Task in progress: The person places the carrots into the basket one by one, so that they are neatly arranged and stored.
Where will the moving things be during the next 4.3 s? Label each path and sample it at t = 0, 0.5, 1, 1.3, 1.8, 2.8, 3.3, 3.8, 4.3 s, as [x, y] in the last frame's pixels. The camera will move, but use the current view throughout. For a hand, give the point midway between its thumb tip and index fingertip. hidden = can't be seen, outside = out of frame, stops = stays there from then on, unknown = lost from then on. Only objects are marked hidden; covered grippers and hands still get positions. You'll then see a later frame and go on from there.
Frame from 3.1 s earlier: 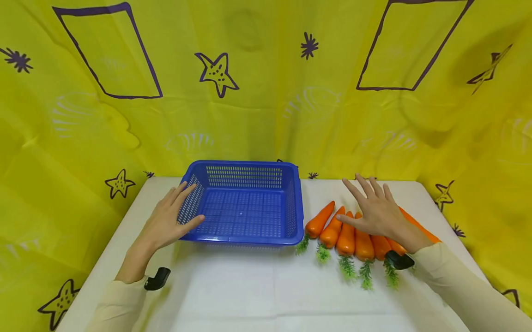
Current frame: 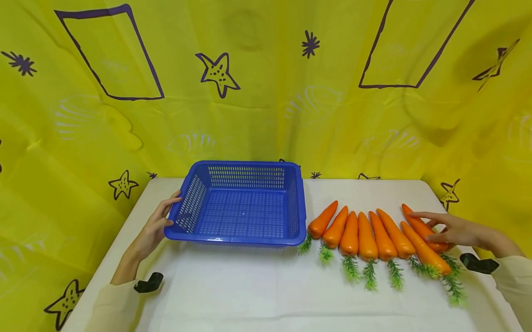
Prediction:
orange toy carrot: [425, 230] [426, 230] [426, 229] [427, 221] [426, 197] [360, 172] [304, 173] [255, 184] [229, 195]
right hand: [420, 226] [420, 226] [417, 225] [422, 218] [423, 194] [360, 169] [302, 169] [254, 181] [227, 193]

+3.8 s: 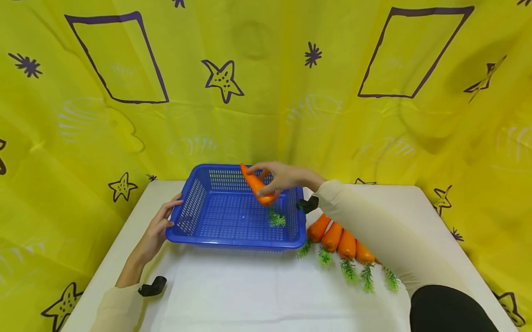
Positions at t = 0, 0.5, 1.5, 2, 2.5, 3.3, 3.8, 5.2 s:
orange toy carrot: [258, 187] [231, 198] [208, 209] stops
right hand: [256, 184] [228, 196] [206, 205] [205, 207] [206, 206] [231, 196] [260, 193] [397, 200]

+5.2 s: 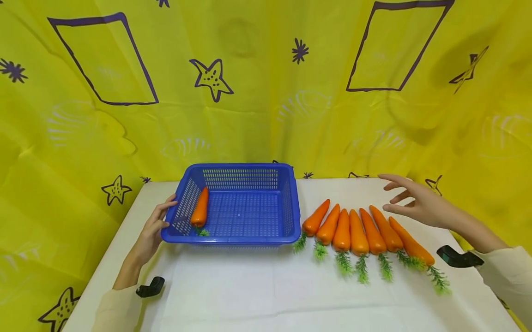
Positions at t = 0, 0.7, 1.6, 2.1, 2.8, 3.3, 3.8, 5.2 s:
orange toy carrot: [411, 243] [411, 243] [411, 243] [411, 243] [410, 243] [413, 243] [416, 233] [375, 185]
right hand: [388, 192] [416, 204] [408, 232] [405, 233] [404, 233] [405, 235] [408, 222] [371, 173]

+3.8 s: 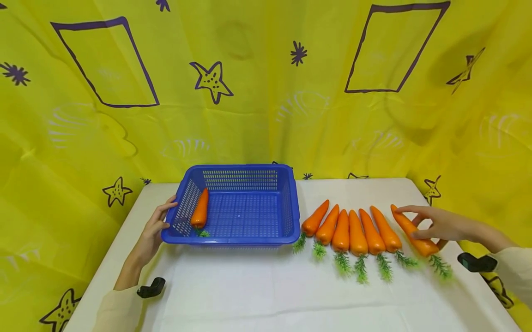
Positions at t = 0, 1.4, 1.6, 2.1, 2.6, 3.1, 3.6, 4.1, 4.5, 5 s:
orange toy carrot: [415, 233] [373, 186] [358, 181] [316, 172] [274, 174] [242, 185] [223, 198] [217, 205] [214, 208] [212, 209]
right hand: [407, 222] [370, 174] [354, 171] [311, 162] [269, 165] [237, 177] [219, 191] [213, 197] [211, 201] [209, 202]

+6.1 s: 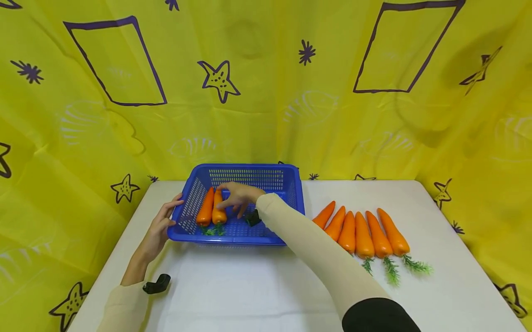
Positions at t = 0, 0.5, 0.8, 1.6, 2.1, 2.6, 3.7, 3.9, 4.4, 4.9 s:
right hand: [220, 198] [231, 198] [238, 195] [268, 186] [307, 186] [347, 187] [399, 204] [396, 206] [394, 216] [393, 223]

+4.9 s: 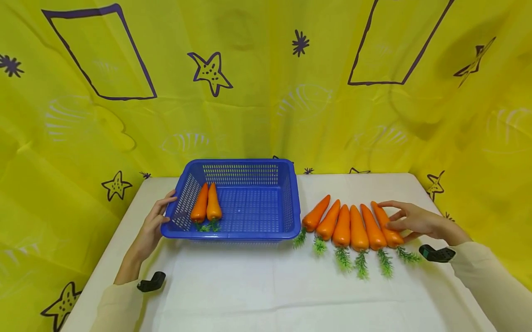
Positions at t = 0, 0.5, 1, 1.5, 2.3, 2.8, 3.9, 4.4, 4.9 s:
orange toy carrot: [387, 226] [389, 227] [390, 230] [395, 229] [395, 209] [371, 189] [294, 173] [266, 178] [242, 184]
right hand: [387, 217] [386, 217] [384, 218] [385, 215] [389, 194] [368, 175] [292, 161] [263, 167] [240, 175]

